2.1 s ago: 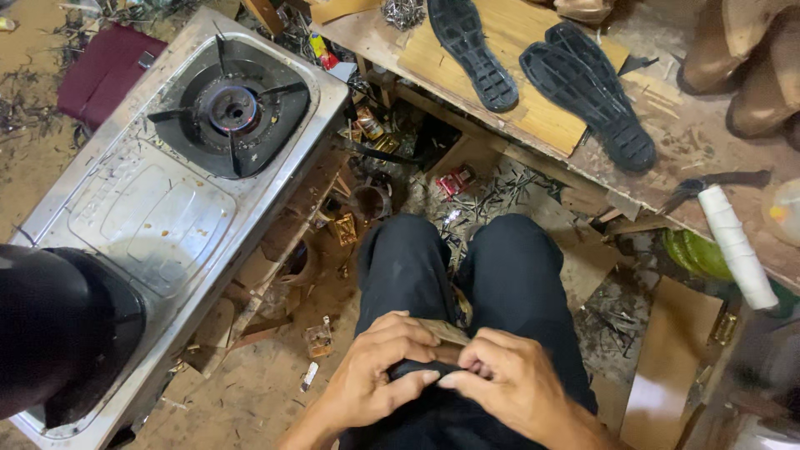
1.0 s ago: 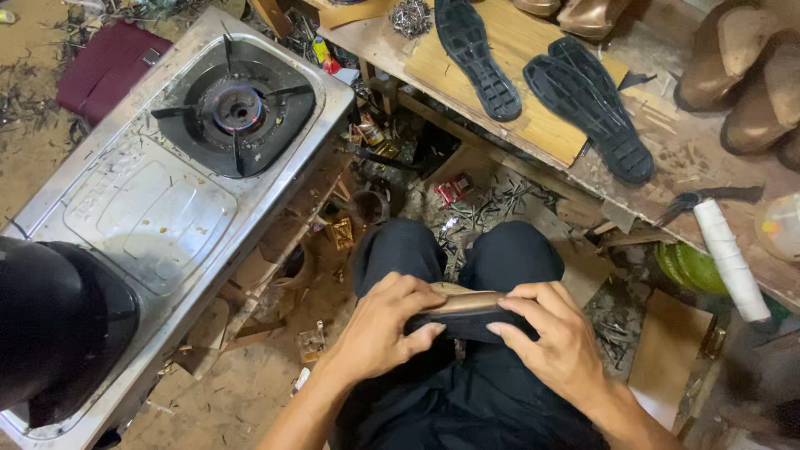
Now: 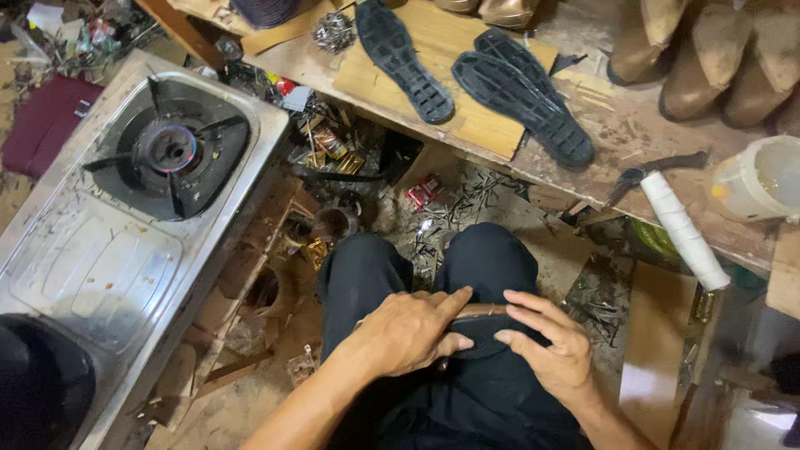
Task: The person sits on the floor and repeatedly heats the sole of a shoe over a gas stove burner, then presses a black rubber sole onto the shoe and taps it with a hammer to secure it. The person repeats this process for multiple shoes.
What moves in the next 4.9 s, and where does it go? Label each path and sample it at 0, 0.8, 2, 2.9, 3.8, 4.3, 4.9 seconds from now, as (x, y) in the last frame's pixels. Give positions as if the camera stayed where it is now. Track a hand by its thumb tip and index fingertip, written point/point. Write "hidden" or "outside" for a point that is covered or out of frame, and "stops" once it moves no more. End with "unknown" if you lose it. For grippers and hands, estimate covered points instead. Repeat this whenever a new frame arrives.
bronze shoe on a last with black sole: (469, 325) (440, 333) (423, 314) (436, 313) (416, 388) (436, 391) (437, 370)
hammer with white wrapped handle: (676, 220) (676, 220) (676, 220) (676, 220) (676, 220) (580, 368) (536, 371)
left hand: (469, 345)/(465, 288) (460, 365)/(468, 315) (409, 364)/(402, 316) (421, 351)/(415, 318) (381, 297)/(392, 277) (420, 289)/(434, 282) (440, 275)/(448, 281)
right hand: (504, 339)/(510, 313) (485, 355)/(486, 324) (445, 345)/(443, 321) (478, 339)/(468, 302) (615, 228)/(623, 209) (589, 320)/(583, 282) (511, 377)/(512, 360)

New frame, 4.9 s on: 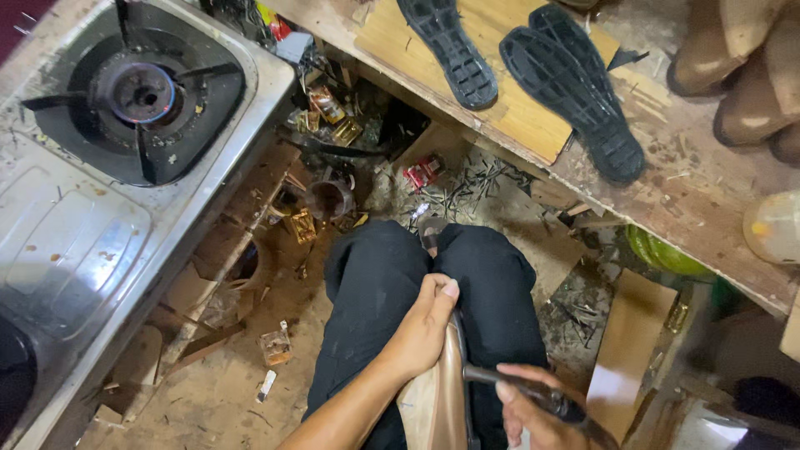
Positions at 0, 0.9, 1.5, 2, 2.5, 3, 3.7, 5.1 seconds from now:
bronze shoe on a last with black sole: (436, 387) (443, 368) (476, 427) outside outside outside (444, 364) (448, 353)
hammer with white wrapped handle: (544, 402) (527, 322) outside outside outside outside outside (553, 389)
left hand: (451, 286)/(455, 291) (488, 333)/(455, 285) outside/(496, 390) outside outside outside/(548, 433) (439, 364)/(480, 380) (440, 380)/(458, 356)
right hand: (505, 392)/(504, 372) (493, 301)/(489, 302) outside/(537, 407) outside outside outside outside/(535, 437) (521, 347)/(506, 335)

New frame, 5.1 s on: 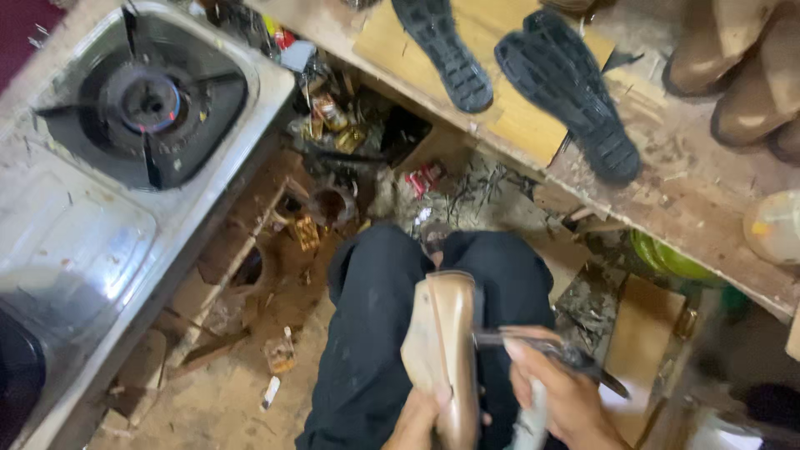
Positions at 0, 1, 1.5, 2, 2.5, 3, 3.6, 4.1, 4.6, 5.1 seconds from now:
bronze shoe on a last with black sole: (445, 354) (449, 356) (452, 335) (451, 333) (458, 427) (468, 428) (481, 429) (436, 359) stops
hammer with white wrapped handle: (540, 381) (550, 368) (560, 342) (561, 331) (570, 446) outside outside outside (564, 439) (558, 423)
left hand: (436, 379)/(456, 357) (465, 316)/(461, 300) (469, 323)/(462, 303) (471, 329)/(464, 301) outside/(454, 410) outside (388, 440)/(391, 416) (424, 375)/(454, 362) (440, 389)/(452, 357) (441, 390)/(447, 359)
right hand: (517, 347)/(503, 336) (532, 350)/(514, 348) (532, 332)/(514, 323) (524, 321)/(512, 321) outside/(534, 423) outside outside/(525, 401) (534, 441)/(524, 404) (519, 445)/(509, 426) (519, 427)/(509, 412)

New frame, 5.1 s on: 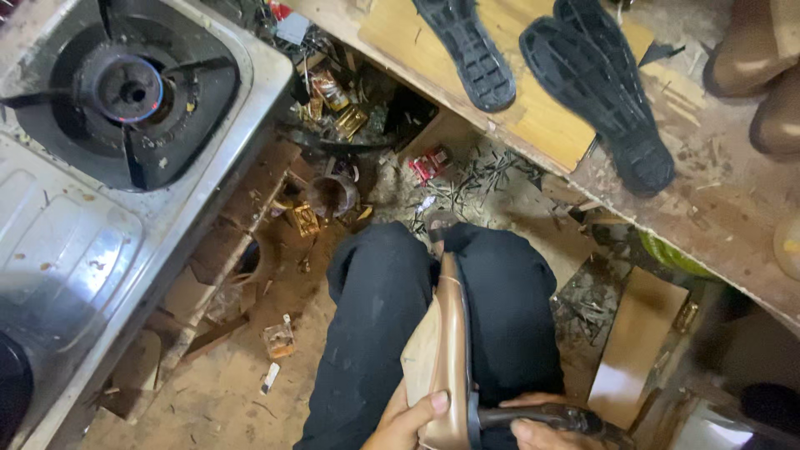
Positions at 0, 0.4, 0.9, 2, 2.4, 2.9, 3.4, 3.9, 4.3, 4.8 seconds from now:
bronze shoe on a last with black sole: (441, 359) (444, 357) (445, 368) (465, 316) (467, 319) (476, 309) (489, 314) (486, 314) (493, 312) (486, 315)
hammer with white wrapped handle: (556, 421) (552, 405) (540, 407) (512, 411) outside outside outside outside (591, 404) outside
left hand: (443, 395)/(448, 359) (444, 399)/(447, 352) (448, 415)/(454, 364) (401, 312)/(398, 285) (407, 310)/(402, 282) (448, 348)/(446, 266) (454, 353)/(454, 274) stops
right hand: (517, 424)/(507, 408) (509, 408)/(506, 404) (517, 369)/(515, 387) (487, 411)/(488, 355) (515, 426)/(526, 369) outside/(734, 434) outside (613, 412)/(620, 366) (539, 386)/(547, 360) (648, 418)/(647, 369)

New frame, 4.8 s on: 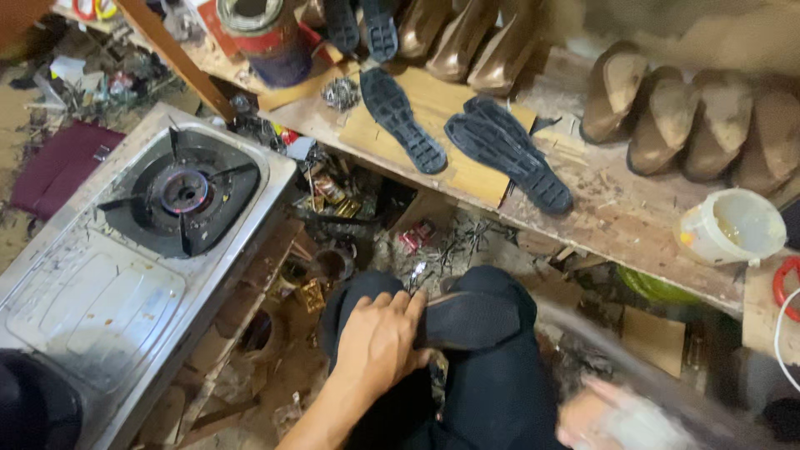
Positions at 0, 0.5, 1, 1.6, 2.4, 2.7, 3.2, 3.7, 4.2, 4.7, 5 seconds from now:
bronze shoe on a last with black sole: (448, 320) (432, 305) (459, 355) (487, 392) (559, 265) (579, 99) (565, 73) stops
hammer with white wrapped handle: (644, 406) (645, 278) (653, 250) stops
bronze shoe on a last without sole: (502, 53) (502, 53) (502, 53) (502, 53) (502, 53) (502, 53) (502, 53) (502, 53) (502, 53) (535, 67) (473, 188)
left hand: (425, 355)/(420, 289) (423, 355)/(398, 295) (439, 389)/(447, 340) (431, 402)/(432, 343) (390, 317)/(383, 283) (377, 319)/(385, 302) (376, 298)/(383, 275) (378, 299)/(383, 277) (384, 298)/(389, 277) (384, 295)/(388, 272) (396, 293)/(380, 254)
right hand: (579, 374)/(578, 342) (629, 297)/(655, 277) (533, 344)/(545, 308) (546, 410)/(548, 373) (578, 322)/(593, 260) (578, 110)/(604, 64) (560, 50)/(589, 21) (554, 59)/(588, 31) (506, 58)/(531, 16) (537, 35)/(550, 17) (540, 203)/(510, 177)

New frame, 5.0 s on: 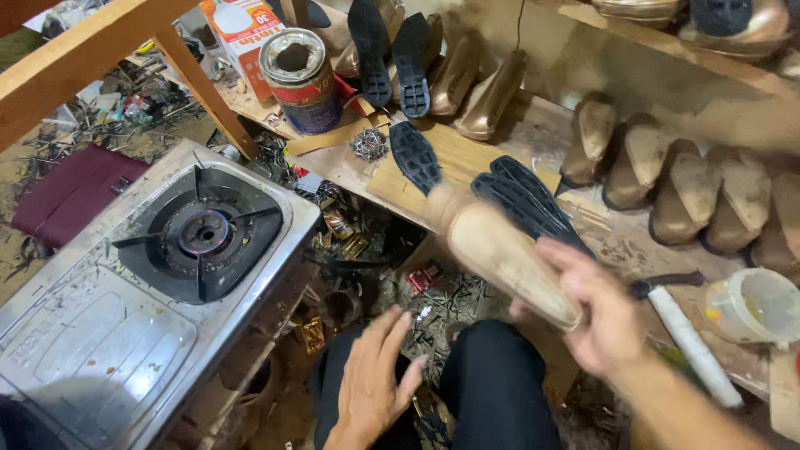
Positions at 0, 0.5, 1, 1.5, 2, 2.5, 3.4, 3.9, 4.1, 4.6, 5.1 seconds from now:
bronze shoe on a last without sole: (502, 256) outside outside outside (517, 394) (371, 256) (169, 205) (184, 186) (71, 220) (307, 376) (345, 383)
left hand: (421, 361)/(408, 320) outside/(465, 413) outside/(473, 405) outside/(467, 397) (353, 391)/(336, 350) (362, 357)/(357, 342) (324, 353)/(323, 329) (332, 352)/(328, 329) (330, 350)/(327, 328) (243, 391)/(257, 322) (327, 365)/(301, 339)
right hand: (574, 282)/(539, 247) outside/(490, 422) outside/(461, 435) outside/(465, 394) (592, 397)/(567, 343) (414, 258)/(410, 231) (189, 182)/(179, 176) (211, 162)/(193, 153) (112, 195)/(96, 182) (341, 338)/(333, 330) outside/(416, 393)

